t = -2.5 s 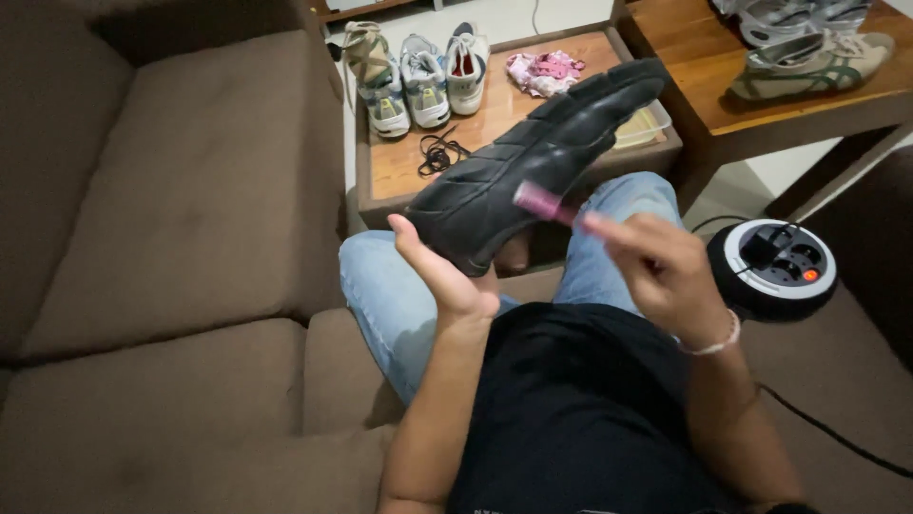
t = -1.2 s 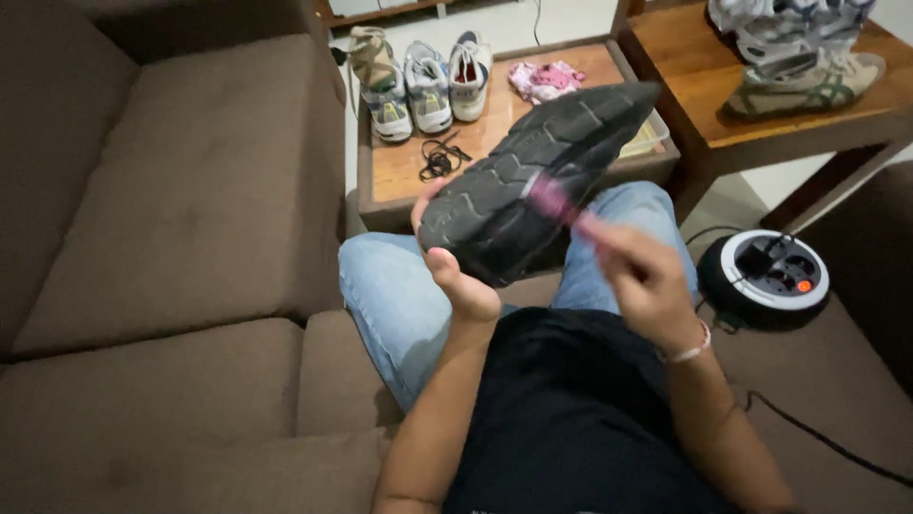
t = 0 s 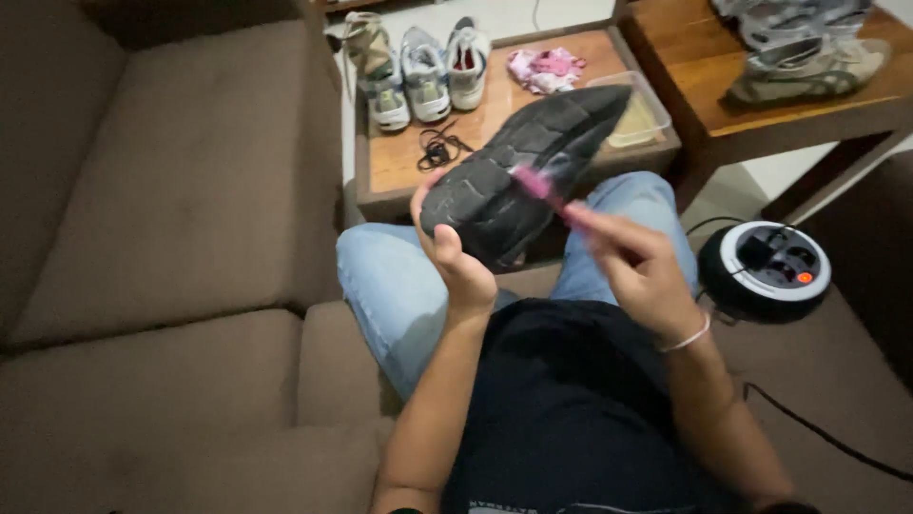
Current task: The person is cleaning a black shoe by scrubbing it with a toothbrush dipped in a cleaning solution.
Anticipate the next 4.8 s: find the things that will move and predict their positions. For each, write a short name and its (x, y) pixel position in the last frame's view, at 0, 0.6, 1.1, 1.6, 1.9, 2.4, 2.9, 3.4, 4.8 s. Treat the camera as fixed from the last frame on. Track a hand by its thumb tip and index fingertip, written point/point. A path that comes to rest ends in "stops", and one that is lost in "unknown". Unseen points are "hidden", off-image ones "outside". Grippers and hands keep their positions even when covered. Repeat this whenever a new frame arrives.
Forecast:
black leather shoe: (522, 171) (508, 202) (513, 208) (531, 112) (541, 194) (523, 184) (680, 140) (571, 206) (503, 190)
pink toothbrush: (562, 207) (661, 123) (644, 129) (564, 163) (557, 241) (586, 209) (761, 0) (687, 19) (586, 234)
left hand: (438, 226)/(438, 173) (415, 205)/(458, 207) (436, 222)/(462, 228) (440, 130)/(464, 120) (487, 231)/(459, 170) (440, 220)/(439, 190) (611, 239)/(574, 159) (568, 233)/(566, 186) (473, 188)/(517, 178)
right hand: (589, 235)/(566, 205) (664, 143)/(664, 123) (647, 142)/(639, 127) (596, 198)/(577, 167) (576, 274)/(561, 243) (612, 246)/(591, 218) (818, 56)/(765, 11) (660, 99)/(653, 47) (635, 247)/(610, 230)

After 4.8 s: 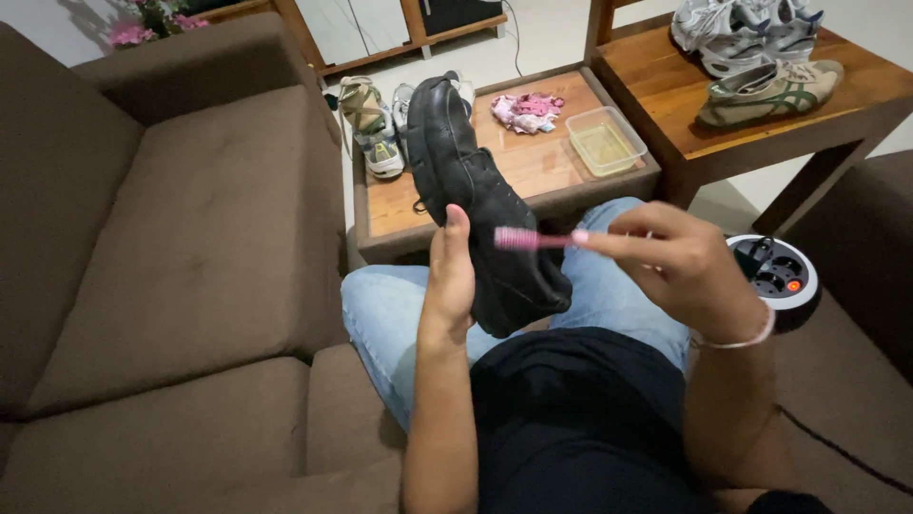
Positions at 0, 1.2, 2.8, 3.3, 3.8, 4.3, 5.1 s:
black leather shoe: (482, 207) (548, 269) (581, 235) (583, 258) (586, 258) (595, 269) (482, 230)
pink toothbrush: (559, 240) (612, 103) (609, 88) (600, 124) (605, 107) (617, 101) (571, 225)
left hand: (452, 205)/(495, 197) (537, 245)/(553, 270) outside (275, 105)/(273, 73) unknown
right hand: (605, 249)/(579, 234) (607, 227)/(631, 102) (628, 128)/(597, 109) (616, 171)/(594, 129) (613, 173)/(606, 125) (624, 182)/(611, 118) (616, 230)/(588, 218)

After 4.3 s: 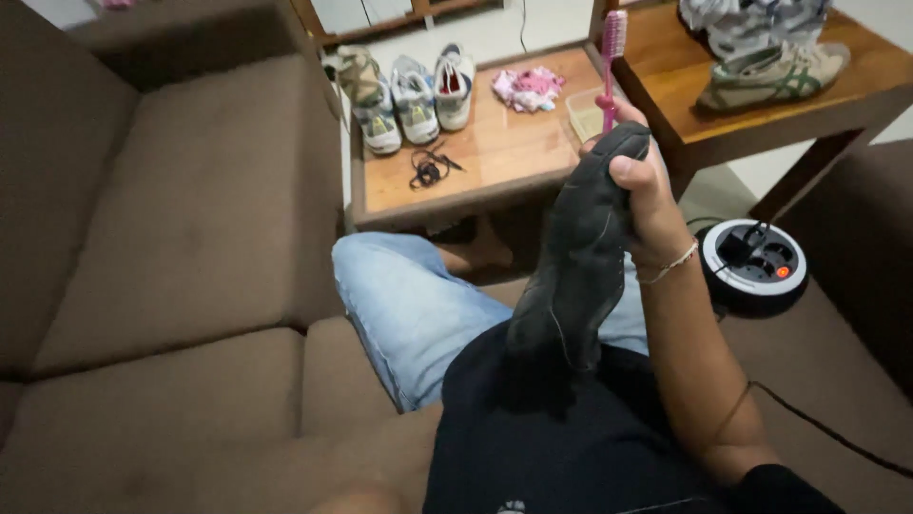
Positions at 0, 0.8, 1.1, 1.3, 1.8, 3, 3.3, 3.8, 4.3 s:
black leather shoe: (582, 250) (471, 210) (495, 224) (485, 224) (485, 225) (441, 208) (421, 209) (425, 201) (461, 217)
pink toothbrush: (609, 79) (558, 206) (538, 257) (543, 206) (564, 202) (520, 259) (521, 266) (528, 253) (523, 232)
left hand: outside/(119, 422) (457, 234)/(488, 206) (469, 232)/(501, 233) (461, 235)/(492, 203) (460, 245)/(485, 198) (414, 219)/(439, 192) (383, 218)/(419, 189) (403, 221)/(406, 186) (431, 228)/(447, 191)
right hand: (613, 163)/(604, 95) (602, 212)/(575, 199) (581, 257)/(549, 243) (599, 215)/(562, 200) (608, 221)/(585, 202) (567, 264)/(531, 253) (565, 275)/(535, 254) (579, 260)/(545, 252) (576, 247)/(541, 231)

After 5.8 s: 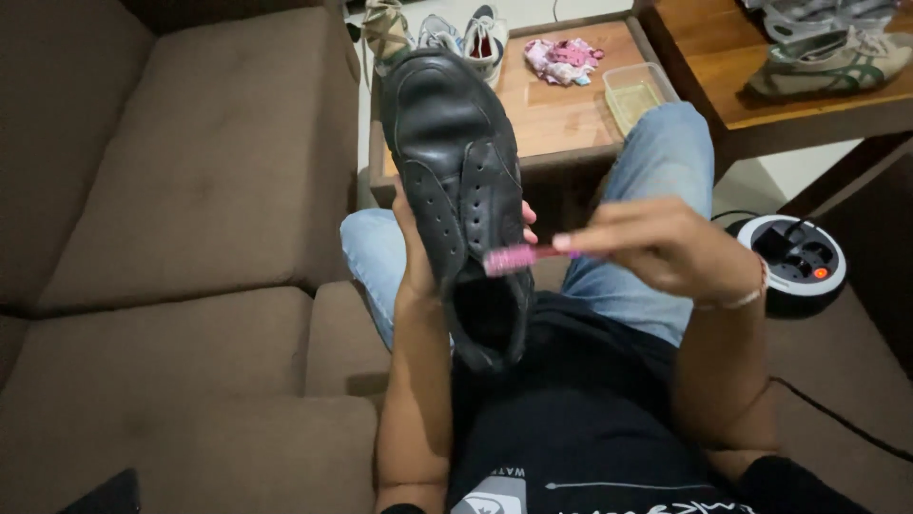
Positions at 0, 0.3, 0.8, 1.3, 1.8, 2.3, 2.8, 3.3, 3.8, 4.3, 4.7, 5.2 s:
black leather shoe: (462, 200) (452, 199) (424, 205) (437, 211) (457, 209) (477, 208) (505, 210) (498, 204) (504, 204) (495, 209) (496, 178) (518, 152)
pink toothbrush: (548, 253) (547, 261) (528, 272) (529, 259) (541, 240) (560, 203) (572, 175) (566, 154) (572, 139) (568, 182) (560, 158) (539, 192)
left hand: (401, 173)/(514, 188) (384, 171)/(506, 182) (379, 157)/(498, 171) (408, 157)/(528, 172) (414, 171)/(531, 188) (417, 177)/(533, 196) (447, 186)/(503, 167) (458, 179)/(501, 221) (466, 188)/(481, 145) (446, 175)/(499, 165) (453, 180)/(427, 155) (504, 217)/(453, 140)
right hand: (595, 249)/(562, 243) (590, 262)/(556, 250) (572, 263)/(532, 269) (572, 261)/(533, 261) (582, 253)/(555, 234) (603, 217)/(575, 201) (613, 195)/(587, 175) (601, 178)/(583, 157) (607, 172)/(595, 142) (581, 213)/(572, 178) (557, 233)/(554, 153) (533, 253)/(537, 189)

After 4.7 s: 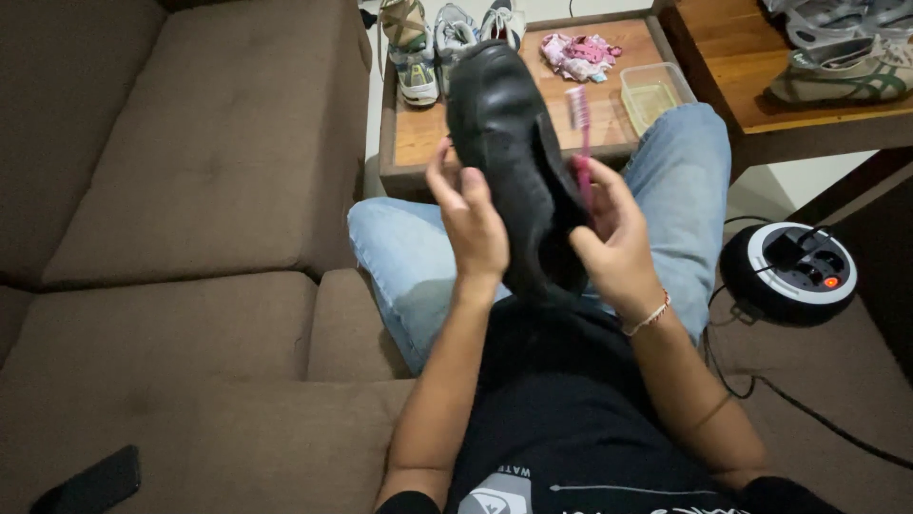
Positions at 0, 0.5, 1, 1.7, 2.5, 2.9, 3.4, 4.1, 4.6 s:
black leather shoe: (516, 171) (541, 146) (520, 160) (516, 173) (529, 176) (535, 176) (526, 174) (508, 164) (542, 163)
pink toothbrush: (583, 154) (560, 188) (594, 200) (581, 223) (563, 250) (607, 180) (588, 209) (566, 230) (600, 208)
left hand: (474, 171)/(447, 145) (522, 212)/(476, 130) (512, 188)/(496, 144) (520, 198)/(490, 126) (515, 193)/(487, 137) (520, 190)/(493, 133) (511, 184)/(486, 131) (491, 177)/(464, 128) (514, 191)/(491, 125)
right hand: (575, 231)/(578, 149) (549, 249)/(559, 184) (628, 221)/(596, 193) (617, 246)/(586, 220) (604, 252)/(565, 246) (632, 198)/(608, 166) (617, 224)/(588, 203) (611, 240)/(572, 224) (613, 218)/(603, 209)

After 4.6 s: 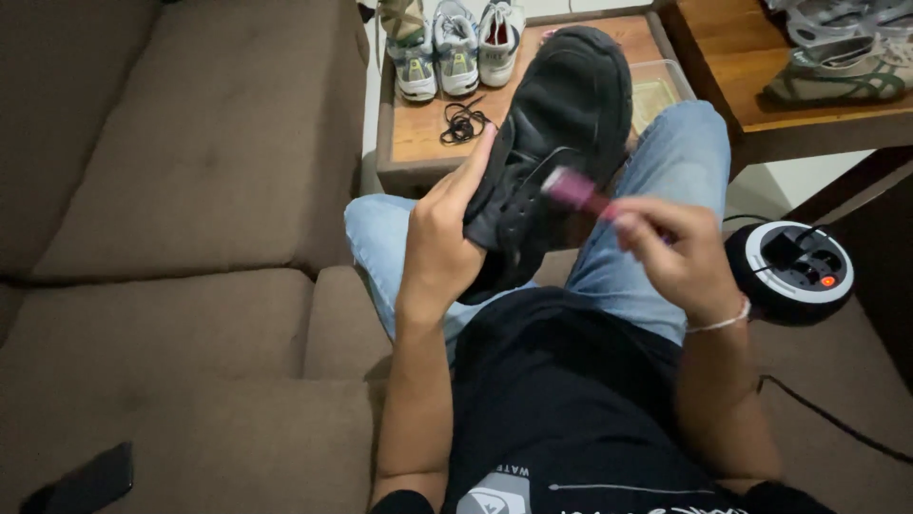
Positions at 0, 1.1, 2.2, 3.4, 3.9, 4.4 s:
black leather shoe: (545, 160) (550, 167) (503, 153) (531, 161) (522, 160) (521, 160)
pink toothbrush: (602, 206) (614, 189) (572, 252) (572, 257) (577, 240) (590, 232)
left hand: (517, 189)/(494, 121) (504, 194)/(499, 127) (483, 171)/(465, 122) (492, 194)/(476, 125) (488, 190)/(466, 123) (492, 190)/(465, 125)
right hand: (615, 216)/(606, 207) (633, 197)/(622, 195) (591, 254)/(581, 258) (600, 265)/(582, 257) (611, 264)/(576, 228) (634, 243)/(597, 229)

